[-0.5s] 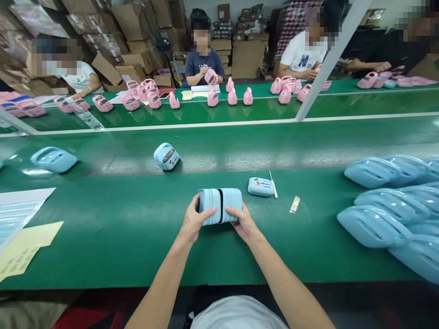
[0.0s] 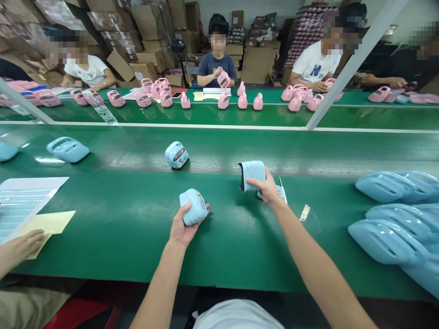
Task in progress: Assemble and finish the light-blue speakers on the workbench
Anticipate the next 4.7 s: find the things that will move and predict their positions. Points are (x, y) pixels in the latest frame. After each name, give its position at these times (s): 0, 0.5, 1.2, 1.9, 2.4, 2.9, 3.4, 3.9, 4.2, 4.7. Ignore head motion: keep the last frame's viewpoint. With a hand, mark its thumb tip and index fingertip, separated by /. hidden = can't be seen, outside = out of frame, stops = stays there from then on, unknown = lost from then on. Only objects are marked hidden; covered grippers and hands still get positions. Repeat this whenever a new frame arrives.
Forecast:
stack of light-blue Mickey covers: (252, 175) (238, 180) (244, 178) stops
stack of light-blue Mickey covers: (194, 207) (195, 209) (234, 208) (237, 210) (233, 212) (236, 202) (236, 203) (235, 209) stops
black mesh pad: hidden hidden (219, 203) (234, 200) (232, 201) (245, 212) (239, 214) (233, 209) stops
left hand: (193, 202)/(193, 195) (196, 206)/(197, 198) (220, 197)/(220, 194) (238, 217)/(239, 211) (223, 195)/(222, 194) (240, 230)/(242, 215) (241, 227)/(241, 217) (241, 236)/(238, 211) (242, 236)/(238, 212) (234, 216)/(237, 204)
right hand: (245, 181)/(252, 166) (239, 190)/(236, 164) (246, 199)/(235, 195) (240, 201)/(239, 198) (237, 201)/(237, 197) (241, 201)/(236, 204) (238, 202)/(238, 200) (238, 203)/(238, 201) (241, 202)/(240, 201) (243, 205)/(242, 200)

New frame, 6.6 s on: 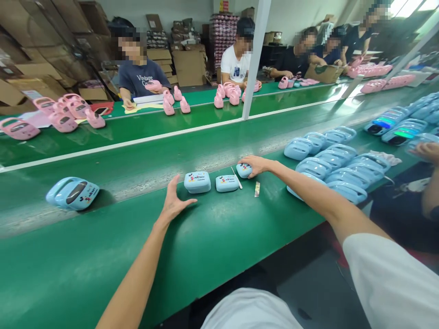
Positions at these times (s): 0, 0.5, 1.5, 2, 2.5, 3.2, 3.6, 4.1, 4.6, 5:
stack of light-blue Mickey covers: (198, 182) (206, 182) (210, 190) stops
light-blue speaker with handle: (305, 186) (305, 186) (259, 206) (167, 215) (161, 211) (177, 218) (176, 216) (184, 218) (188, 224) (191, 225)
light-blue Mickey front cover: hidden hidden hidden hidden (210, 179) (207, 208) (199, 210) (196, 217) (196, 219) (199, 221)
left hand: (195, 199)/(181, 177) (209, 191)/(201, 173) (234, 231)/(256, 228) (175, 223)/(159, 199) (142, 212)/(156, 201) (165, 214)/(170, 203) (187, 227)/(166, 200) (196, 231)/(175, 201) (183, 220)/(182, 203) (189, 226)/(191, 208)
right hand: (250, 178)/(237, 165) (238, 189)/(230, 182) (260, 195)/(249, 184) (215, 193)/(204, 176) (209, 183)/(202, 178) (209, 207)/(202, 202) (197, 226)/(195, 200) (194, 235)/(192, 205) (197, 243)/(190, 210) (198, 243)/(191, 212)

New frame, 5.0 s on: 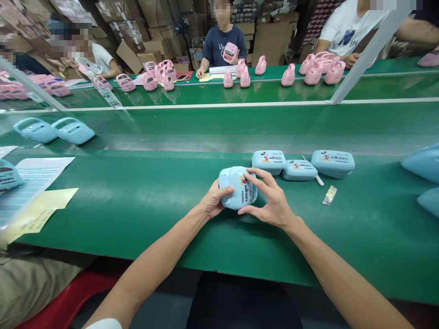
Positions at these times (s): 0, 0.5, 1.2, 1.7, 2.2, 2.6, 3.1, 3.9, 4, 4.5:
light-blue speaker with handle: (237, 187) (235, 183) (235, 189) (236, 192) (234, 192) (234, 193) (231, 189) (240, 186) (241, 183) (215, 155)
light-blue Mickey front cover: (246, 188) (226, 183) (231, 192) (247, 195) (247, 195) (248, 196) (242, 195) (240, 198) (241, 196) (222, 161)
left hand: (235, 187)/(238, 173) (220, 174)/(240, 168) (222, 197)/(229, 166) (241, 191)/(237, 171) (244, 190)/(235, 173) (245, 192)/(235, 173) (238, 186)/(231, 170) (237, 203)/(237, 175) (237, 202)/(238, 175) (219, 160)/(209, 149)
right hand: (237, 210)/(243, 173) (250, 202)/(261, 161) (246, 210)/(253, 169) (236, 221)/(240, 176) (239, 218)/(240, 176) (238, 220)/(240, 178) (233, 220)/(238, 172) (242, 198)/(245, 175) (242, 197)/(246, 175) (248, 186)/(247, 168)

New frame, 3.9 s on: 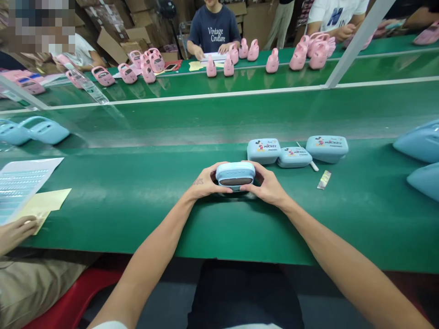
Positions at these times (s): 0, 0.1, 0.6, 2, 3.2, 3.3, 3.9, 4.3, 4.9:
light-blue speaker with handle: (235, 175) (236, 173) (212, 144) (157, 118) stops
light-blue Mickey front cover: (235, 187) (236, 186) (220, 151) (163, 123) stops
light-blue speaker with handle: hidden hidden outside (279, 196) (211, 166) (215, 168) (222, 171) (231, 174) (231, 175)
light-blue Mickey front cover: hidden hidden hidden hidden (241, 163) (231, 167) (234, 171) (231, 176) (223, 177)
left hand: (233, 193)/(232, 165) (233, 192)/(232, 165) (212, 151)/(202, 141) (263, 205)/(288, 208) (220, 163)/(205, 148) (226, 168)/(211, 150) (219, 168)/(228, 161) (219, 169)/(233, 165) (212, 169)/(234, 161)
right hand: (238, 188)/(240, 164) (238, 187)/(241, 165) (243, 175)/(242, 157) (285, 162)/(268, 161) (237, 167)/(234, 153) (223, 179)/(229, 153) (228, 194)/(231, 156) (228, 199)/(239, 155) (238, 196)/(248, 152)

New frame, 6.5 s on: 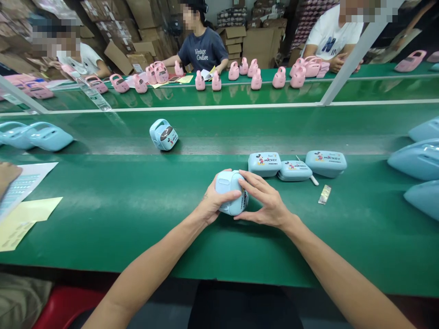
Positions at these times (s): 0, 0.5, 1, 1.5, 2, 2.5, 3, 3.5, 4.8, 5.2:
light-blue speaker with handle: (230, 192) (231, 193) (230, 192) (227, 182) (233, 184) (234, 184) (233, 184) (236, 181) (223, 177) (223, 178)
light-blue Mickey front cover: (242, 195) (244, 196) (242, 195) (235, 184) (233, 196) (233, 196) (234, 195) (237, 194) (221, 185) (224, 190)
left hand: (240, 192)/(231, 171) (242, 193)/(231, 173) (242, 194)/(232, 174) (228, 183)/(223, 164) (232, 204)/(231, 173) (233, 203)/(232, 175) (235, 205)/(233, 172) (215, 171)/(229, 175) (217, 180)/(226, 176) (232, 192)/(215, 168)
right hand: (233, 217)/(238, 178) (235, 218)/(237, 178) (232, 220)/(237, 178) (233, 210)/(248, 163) (237, 200)/(243, 173) (237, 199)/(241, 176) (257, 169)/(238, 174) (261, 168)/(240, 174) (237, 201)/(241, 169) (236, 196)/(237, 172)

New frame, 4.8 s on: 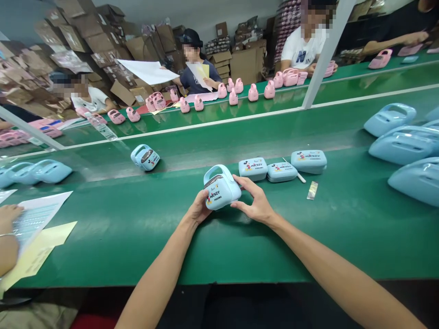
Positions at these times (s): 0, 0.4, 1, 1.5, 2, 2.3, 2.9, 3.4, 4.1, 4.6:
light-blue speaker with handle: (221, 187) (221, 188) (223, 190) (185, 149) stops
light-blue Mickey front cover: (219, 195) (223, 199) (226, 200) (190, 155) stops
light-blue speaker with handle: hidden hidden hidden outside (412, 177) (268, 206) (195, 178) (194, 182) (194, 186) (200, 192)
light-blue Mickey front cover: hidden hidden hidden hidden hidden hidden (248, 162) (248, 165) (244, 165) (222, 187)
left hand: (209, 189)/(220, 185) (224, 199)/(209, 179) (225, 202)/(211, 178) (198, 146)/(183, 145) (199, 158)/(182, 146) (255, 223)/(266, 217) (196, 173)/(197, 169) (198, 175)/(199, 171) (198, 176)/(202, 171) (212, 187)/(212, 173)
right hand: (228, 206)/(229, 177) (229, 202)/(228, 180) (231, 203)/(228, 188) (315, 181)/(304, 166) (386, 168)/(372, 159) (270, 177)/(256, 171) (252, 175)/(243, 160) (254, 178)/(245, 161) (238, 167)/(237, 156) (211, 197)/(219, 174)

